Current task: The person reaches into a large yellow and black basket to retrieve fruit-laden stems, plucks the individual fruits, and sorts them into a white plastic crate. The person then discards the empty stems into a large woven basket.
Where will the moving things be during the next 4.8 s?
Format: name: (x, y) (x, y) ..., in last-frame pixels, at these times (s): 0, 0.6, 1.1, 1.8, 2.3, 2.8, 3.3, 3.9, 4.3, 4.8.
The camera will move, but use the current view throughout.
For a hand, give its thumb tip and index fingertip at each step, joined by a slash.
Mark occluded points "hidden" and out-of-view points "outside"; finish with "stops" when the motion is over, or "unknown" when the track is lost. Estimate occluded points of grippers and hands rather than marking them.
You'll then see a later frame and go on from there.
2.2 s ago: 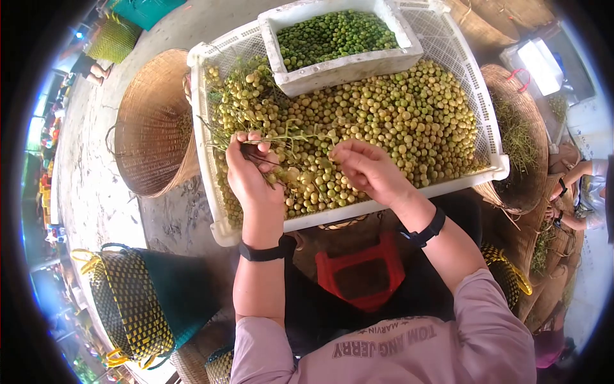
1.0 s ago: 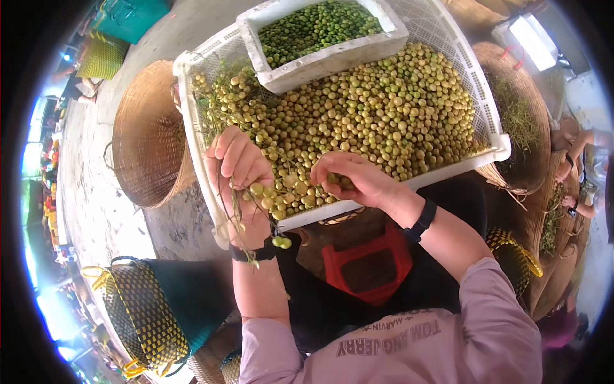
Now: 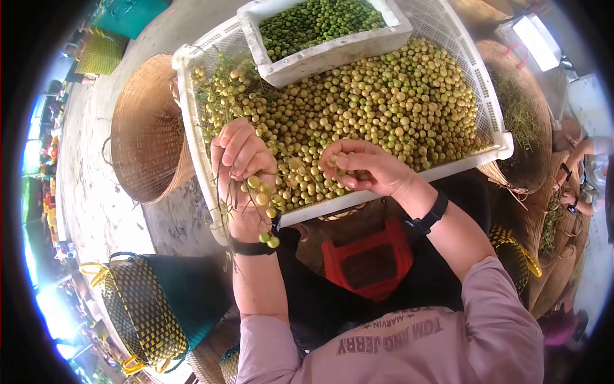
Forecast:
bundle of fruit stems: (242, 190) (245, 189) (251, 179) (248, 186) (232, 187) (245, 156) (268, 147) (296, 150) (276, 143) (301, 148)
left hand: (226, 132)/(224, 144) (230, 130)/(228, 142) (224, 137)/(227, 148) (234, 132)/(230, 148) (206, 143)/(207, 153) (213, 139)/(218, 146) (241, 135)/(246, 139) (272, 133)/(278, 138) (256, 136)/(263, 139) (269, 131)/(289, 137)
right hand: (337, 160)/(325, 168) (321, 163)/(302, 177) (347, 131)/(334, 134) (310, 182)/(308, 177) (312, 190)/(307, 182) (319, 165)/(322, 157) (311, 172)/(312, 173) (322, 163)/(314, 156) (328, 156)/(325, 163) (328, 159)/(321, 153)

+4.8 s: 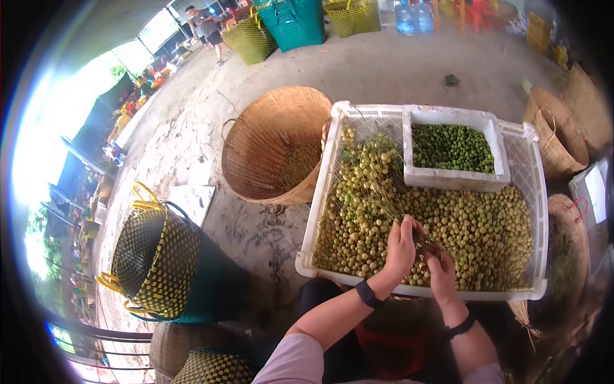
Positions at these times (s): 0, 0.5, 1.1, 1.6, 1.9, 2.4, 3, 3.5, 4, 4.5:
bundle of fruit stems: (417, 238) (416, 231) (402, 224) (400, 221) (402, 222) (400, 221) (403, 224) (396, 219) (394, 217) (404, 223)
left hand: (404, 217)/(413, 227) (410, 213)/(415, 225) (391, 209)/(397, 213) (386, 203)/(389, 206) (389, 206)/(395, 210) (386, 204)/(391, 208) (390, 206)/(395, 209) (379, 202)/(383, 207) (377, 200)/(381, 205) (390, 205)/(396, 210)
right hand: (427, 254)/(423, 247) (425, 251)/(419, 244) (419, 252)/(413, 249) (430, 252)/(421, 254) (435, 248)/(430, 249) (437, 255)/(432, 255) (431, 248)/(420, 244) (449, 239)/(444, 232) (448, 245)/(436, 249) (444, 242)/(445, 236)

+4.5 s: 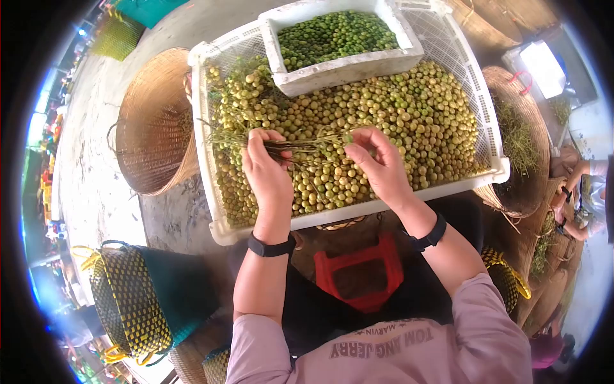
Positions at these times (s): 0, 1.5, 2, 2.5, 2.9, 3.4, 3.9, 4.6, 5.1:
bundle of fruit stems: (283, 147) (395, 197) (550, 130) hidden hidden hidden hidden hidden hidden
small sprig with yellow fruits: hidden hidden hidden hidden (281, 162) (305, 171) (342, 173) (407, 161) (424, 142)
left hand: (255, 133)/(266, 135) (420, 198)/(429, 194) (425, 223)/(427, 209) (311, 222)/(317, 208) (282, 166)/(286, 158) (287, 150)/(303, 144) (332, 162)/(345, 154) (405, 148)/(405, 151) (430, 146)/(423, 143)
right hand: (347, 150)/(349, 142) (424, 226)/(416, 188) (546, 144)/(552, 135) (474, 152)/(476, 137) (402, 191)/(402, 178) (352, 188)/(351, 171) (390, 164)/(377, 162) (436, 149)/(424, 149) (454, 143)/(443, 143)

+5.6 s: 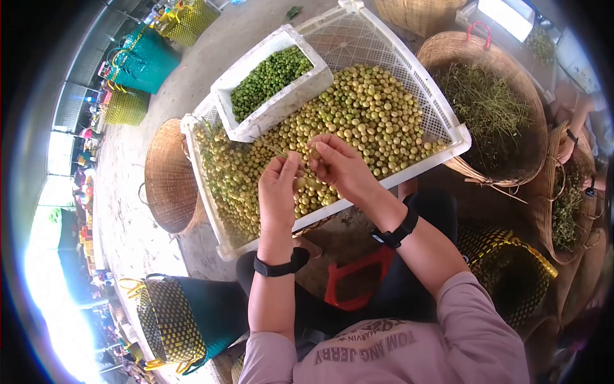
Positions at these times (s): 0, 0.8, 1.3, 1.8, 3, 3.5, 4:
small sprig with yellow fruits: (296, 156) (276, 163) (257, 161) (251, 163) (328, 168) hidden hidden
left hand: (296, 156)/(299, 160) (281, 158)/(284, 156) (248, 159)/(252, 158) (245, 162)/(248, 160) (319, 173)/(332, 172) (198, 179)/(183, 166) (183, 160)/(178, 156)
right hand: (320, 145)/(313, 149) (305, 161)/(298, 172) (299, 171)/(293, 179) (293, 182)/(289, 194) (343, 167)/(322, 155) (471, 91)/(472, 75) (331, 140)/(329, 129)

